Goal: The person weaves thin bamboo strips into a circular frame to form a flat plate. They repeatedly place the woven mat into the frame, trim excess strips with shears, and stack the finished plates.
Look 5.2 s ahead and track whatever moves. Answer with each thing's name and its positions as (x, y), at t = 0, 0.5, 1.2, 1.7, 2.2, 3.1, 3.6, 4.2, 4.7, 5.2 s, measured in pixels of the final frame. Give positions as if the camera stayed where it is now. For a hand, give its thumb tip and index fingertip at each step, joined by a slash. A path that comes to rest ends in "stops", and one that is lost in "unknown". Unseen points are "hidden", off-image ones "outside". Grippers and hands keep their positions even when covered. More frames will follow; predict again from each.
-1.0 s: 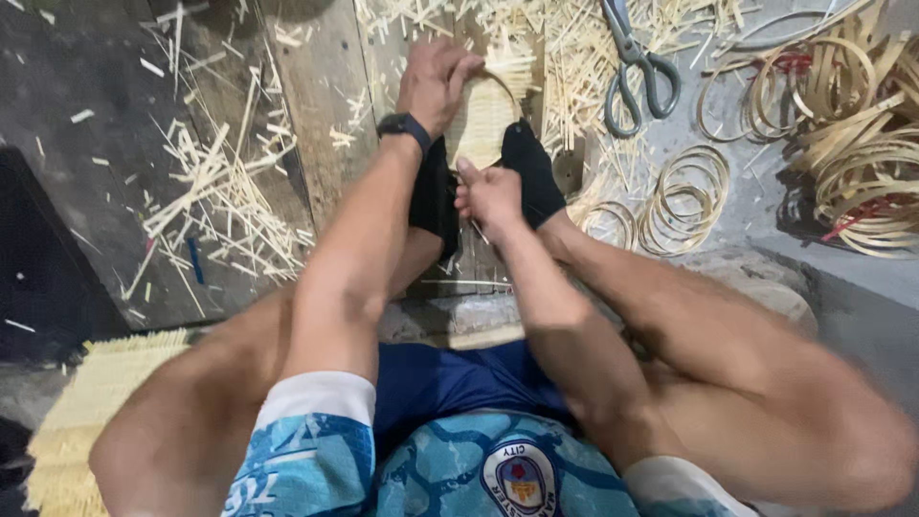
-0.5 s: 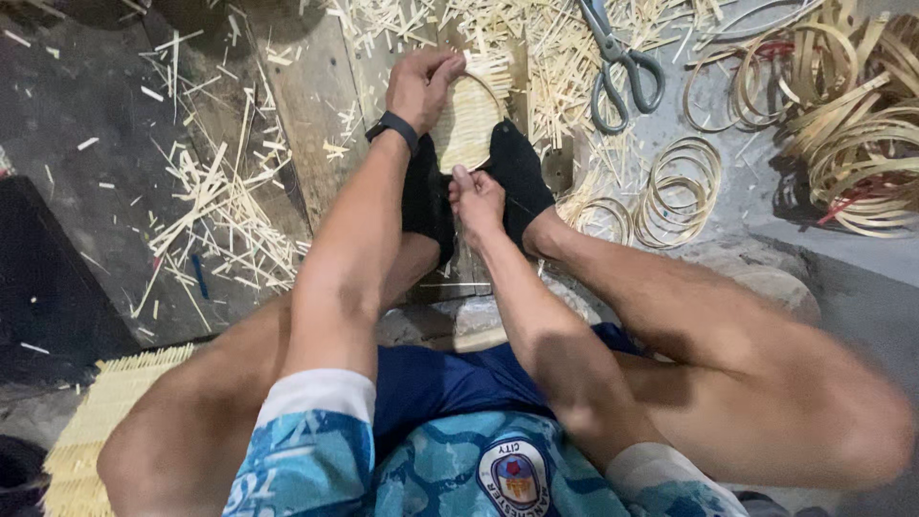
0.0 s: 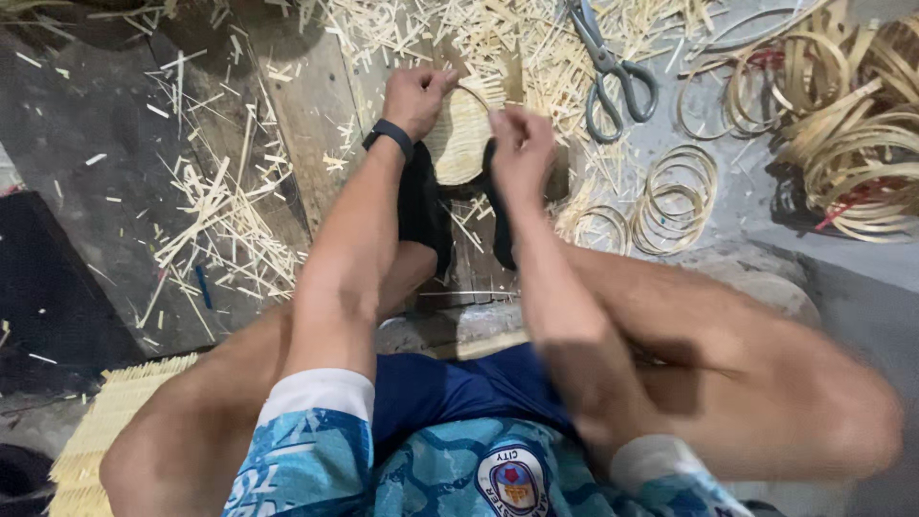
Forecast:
round woven bamboo plate: (458, 134) (453, 135) (452, 123) (472, 84) (474, 84) (482, 96) (474, 98) (469, 94) (473, 97) (476, 102)
round wooden mold with block handle: hidden hidden (455, 134) (475, 93) (475, 94) (486, 98) (477, 103) (473, 102) (479, 105) (481, 114)
large metal shears: (607, 66) (607, 66) (627, 64) (588, 93) (564, 79) (557, 81) (562, 77) (536, 82) (550, 83) (565, 72)
left hand: (452, 78)/(445, 87) (459, 97)/(445, 88) (470, 158)/(432, 125) (493, 129)/(481, 63) (487, 121)/(473, 85) (490, 133)/(479, 80) (504, 129)/(490, 84) (495, 132)/(481, 72) (483, 137)/(473, 78) (467, 139)/(493, 91)
right hand: (487, 130)/(488, 136) (528, 70)/(533, 83) (627, 125)/(658, 90) (584, 123)/(609, 101) (584, 98)/(596, 80) (570, 100)/(587, 77) (574, 100)/(597, 70) (574, 103)/(587, 77) (574, 99)/(587, 78) (577, 86)/(589, 71)

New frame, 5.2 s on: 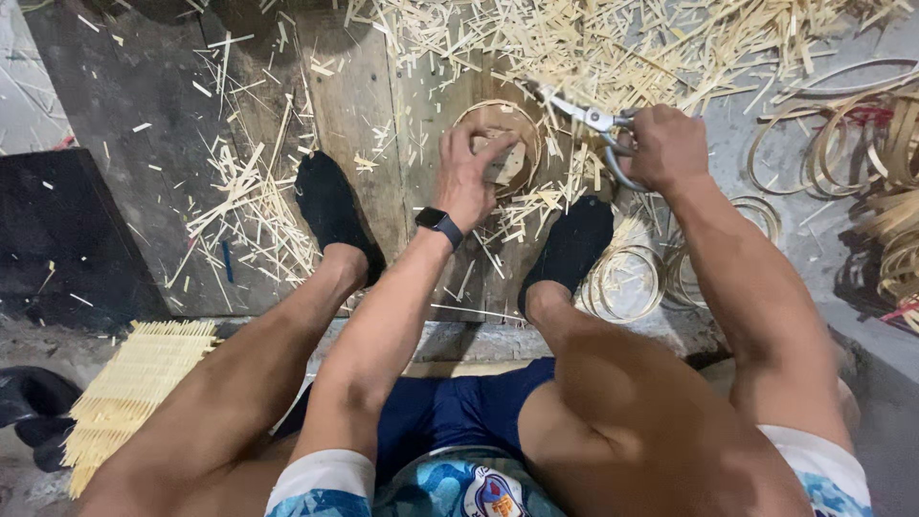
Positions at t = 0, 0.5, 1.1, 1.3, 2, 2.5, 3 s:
round woven bamboo plate: (497, 142) (498, 142) (532, 151) (520, 150) (509, 154) (524, 162) outside
round wooden mold with block handle: (500, 155) (495, 152) (521, 189) (512, 187) (509, 153) (526, 193) (548, 189)
large metal shears: (599, 121) (624, 103) (664, 104) stops
left hand: (483, 175)/(515, 135) (485, 151)/(471, 103) (514, 154)/(519, 134) (498, 141)/(497, 121) (480, 174)/(483, 167) (510, 168)/(513, 151) outside
right hand: (609, 136)/(626, 120) (630, 136)/(652, 128) (552, 161)/(554, 142) (542, 169)/(545, 155) (543, 165)/(544, 181) (520, 196)/(535, 172) (572, 202)/(556, 174)

